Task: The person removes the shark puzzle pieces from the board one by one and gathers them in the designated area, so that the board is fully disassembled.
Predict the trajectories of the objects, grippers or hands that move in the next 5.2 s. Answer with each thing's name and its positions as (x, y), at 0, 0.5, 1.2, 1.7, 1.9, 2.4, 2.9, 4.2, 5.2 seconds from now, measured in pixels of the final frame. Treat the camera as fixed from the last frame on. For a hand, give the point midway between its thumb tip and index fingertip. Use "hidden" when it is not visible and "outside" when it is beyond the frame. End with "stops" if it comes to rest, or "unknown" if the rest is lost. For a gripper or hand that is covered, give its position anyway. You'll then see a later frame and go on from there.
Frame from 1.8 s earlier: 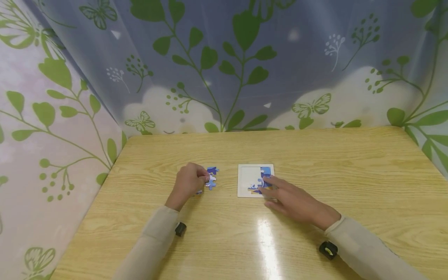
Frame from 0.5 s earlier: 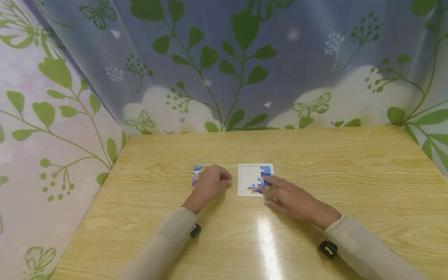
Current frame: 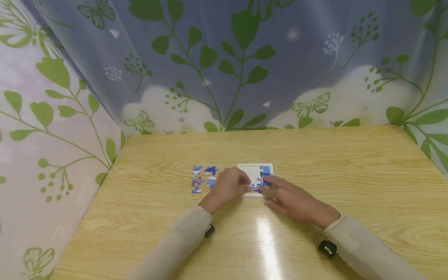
white, blue and orange puzzle piece: (255, 188) (255, 188) (255, 188) (256, 188) (253, 187) (235, 184) (218, 188) (211, 193) (209, 192)
left hand: (250, 184) (251, 185) (251, 185) (251, 183) (248, 181) (229, 179) (214, 183) (209, 187) (250, 173)

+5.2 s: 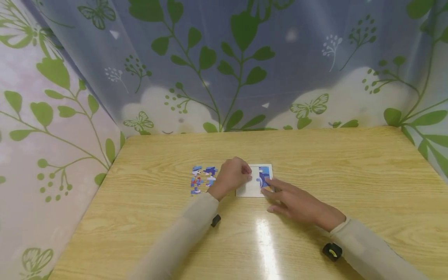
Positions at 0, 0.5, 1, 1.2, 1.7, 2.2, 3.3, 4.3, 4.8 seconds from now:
light blue corner puzzle piece: (264, 170) (264, 170) (265, 170) (265, 169) (262, 169) (246, 170) (224, 170) hidden hidden
left hand: (249, 173) (257, 172) (259, 173) (259, 172) (257, 171) (242, 172) (221, 172) (231, 171) (248, 176)

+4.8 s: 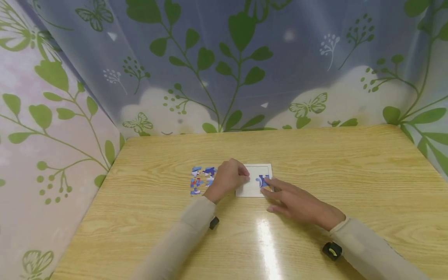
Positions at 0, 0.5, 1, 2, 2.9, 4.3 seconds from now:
dark blue and white edge puzzle piece: (263, 180) (263, 180) (264, 180) (264, 180) (243, 178) (224, 182)
left hand: (248, 176) (256, 178) (255, 178) (257, 178) (237, 176) (219, 182)

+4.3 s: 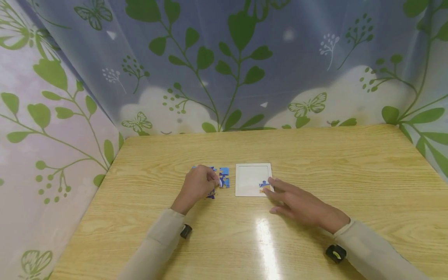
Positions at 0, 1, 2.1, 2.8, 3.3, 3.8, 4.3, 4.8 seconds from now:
orange and blue corner puzzle piece: (265, 187) (265, 187) (265, 187) (266, 186) (263, 186) (248, 183) (229, 188) (224, 195)
left hand: (219, 182) (226, 181) (259, 184) (259, 183) (257, 183) (243, 178) (224, 183) (220, 188)

